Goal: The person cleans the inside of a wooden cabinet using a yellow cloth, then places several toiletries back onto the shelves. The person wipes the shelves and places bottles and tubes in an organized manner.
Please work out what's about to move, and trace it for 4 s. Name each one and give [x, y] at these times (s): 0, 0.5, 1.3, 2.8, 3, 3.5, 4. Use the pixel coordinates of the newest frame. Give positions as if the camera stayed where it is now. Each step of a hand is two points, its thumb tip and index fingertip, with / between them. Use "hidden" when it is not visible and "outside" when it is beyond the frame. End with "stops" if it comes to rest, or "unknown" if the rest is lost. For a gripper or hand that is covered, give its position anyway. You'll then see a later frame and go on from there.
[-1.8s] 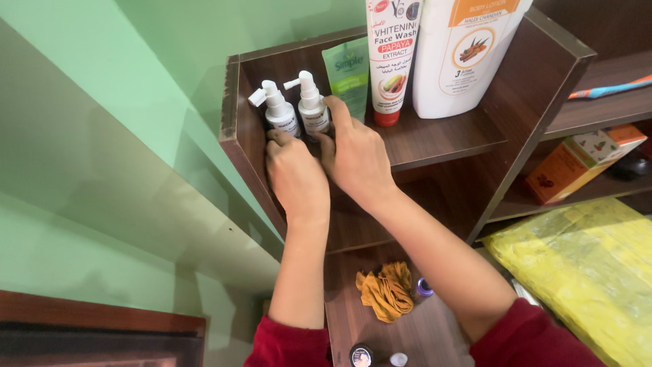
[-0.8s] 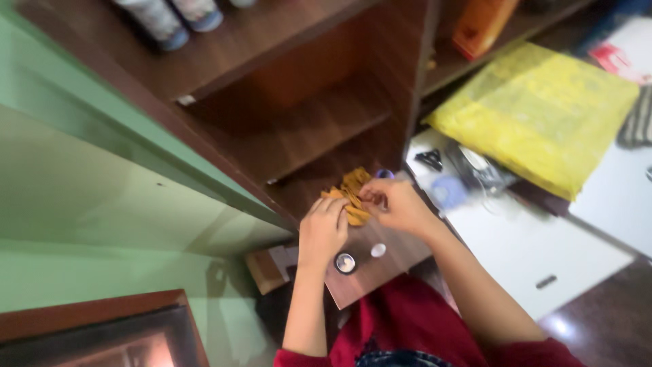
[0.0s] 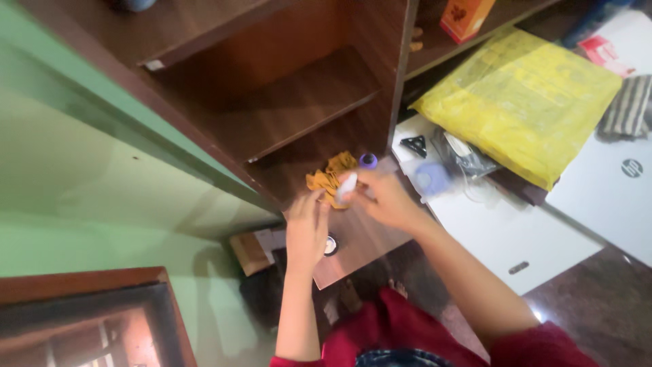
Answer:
white nasal spray bottle: [346, 187] [160, 17] outside hidden hidden hidden hidden
small black jar: [329, 246] [329, 246] [329, 246] [329, 246] [322, 230] [326, 215] [318, 209]
left hand: [327, 202]/[323, 190] [193, 103]/[136, 66] [170, 62]/[110, 19] [290, 190]/[294, 174] [301, 223]/[306, 196] [333, 219]/[314, 198] [331, 209]/[305, 191]
right hand: [347, 196]/[342, 179] [134, 21]/outside [110, 11]/outside [330, 244]/[301, 223] [326, 240]/[309, 212] [330, 221]/[330, 196] [326, 210]/[324, 188]

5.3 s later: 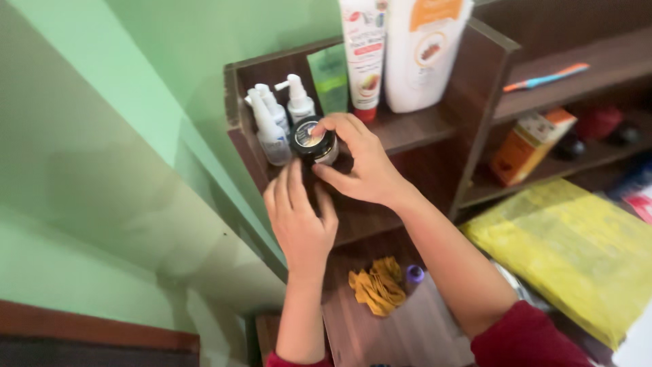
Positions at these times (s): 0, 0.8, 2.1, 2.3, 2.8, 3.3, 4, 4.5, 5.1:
purple spray bottle: [413, 278] [413, 278] [428, 268] [423, 273] [431, 255] [442, 212] [434, 80] [401, 76] [442, 65]
left hand: [318, 186]/[298, 159] [324, 186]/[304, 163] [416, 284]/[412, 258] [416, 293]/[409, 262] [426, 280]/[416, 251] [439, 247]/[416, 220] [434, 127]/[410, 100] [410, 125]/[387, 104] [433, 118]/[420, 95]
right hand: [319, 168]/[317, 128] [313, 163]/[314, 123] [429, 276]/[421, 255] [425, 286]/[420, 258] [424, 265]/[436, 237] [432, 240]/[437, 202] [432, 112]/[437, 63] [411, 114]/[421, 73] [442, 106]/[462, 78]

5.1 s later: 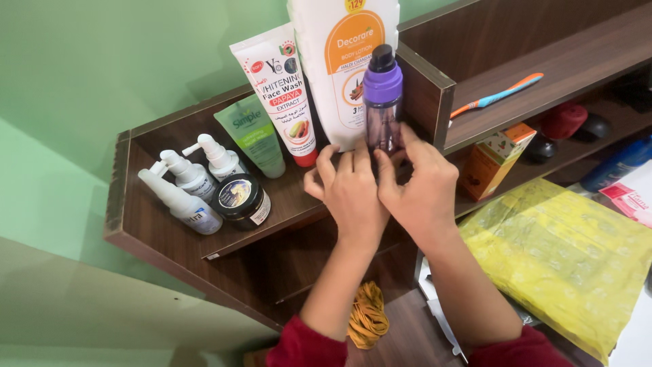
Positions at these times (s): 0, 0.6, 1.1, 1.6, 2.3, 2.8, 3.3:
purple spray bottle: [383, 102] [377, 104] [386, 117] [386, 117] [386, 117] hidden hidden
left hand: [378, 164]/[361, 139] [379, 164]/[358, 138] [390, 192]/[366, 163] [493, 320]/[484, 274] [623, 287]/[639, 240] [631, 226]/[644, 190] [614, 219]/[617, 188]
right hand: [382, 155]/[398, 125] [383, 158]/[397, 128] [396, 189]/[414, 156] [513, 312]/[532, 281] [630, 279]/outside outside outside

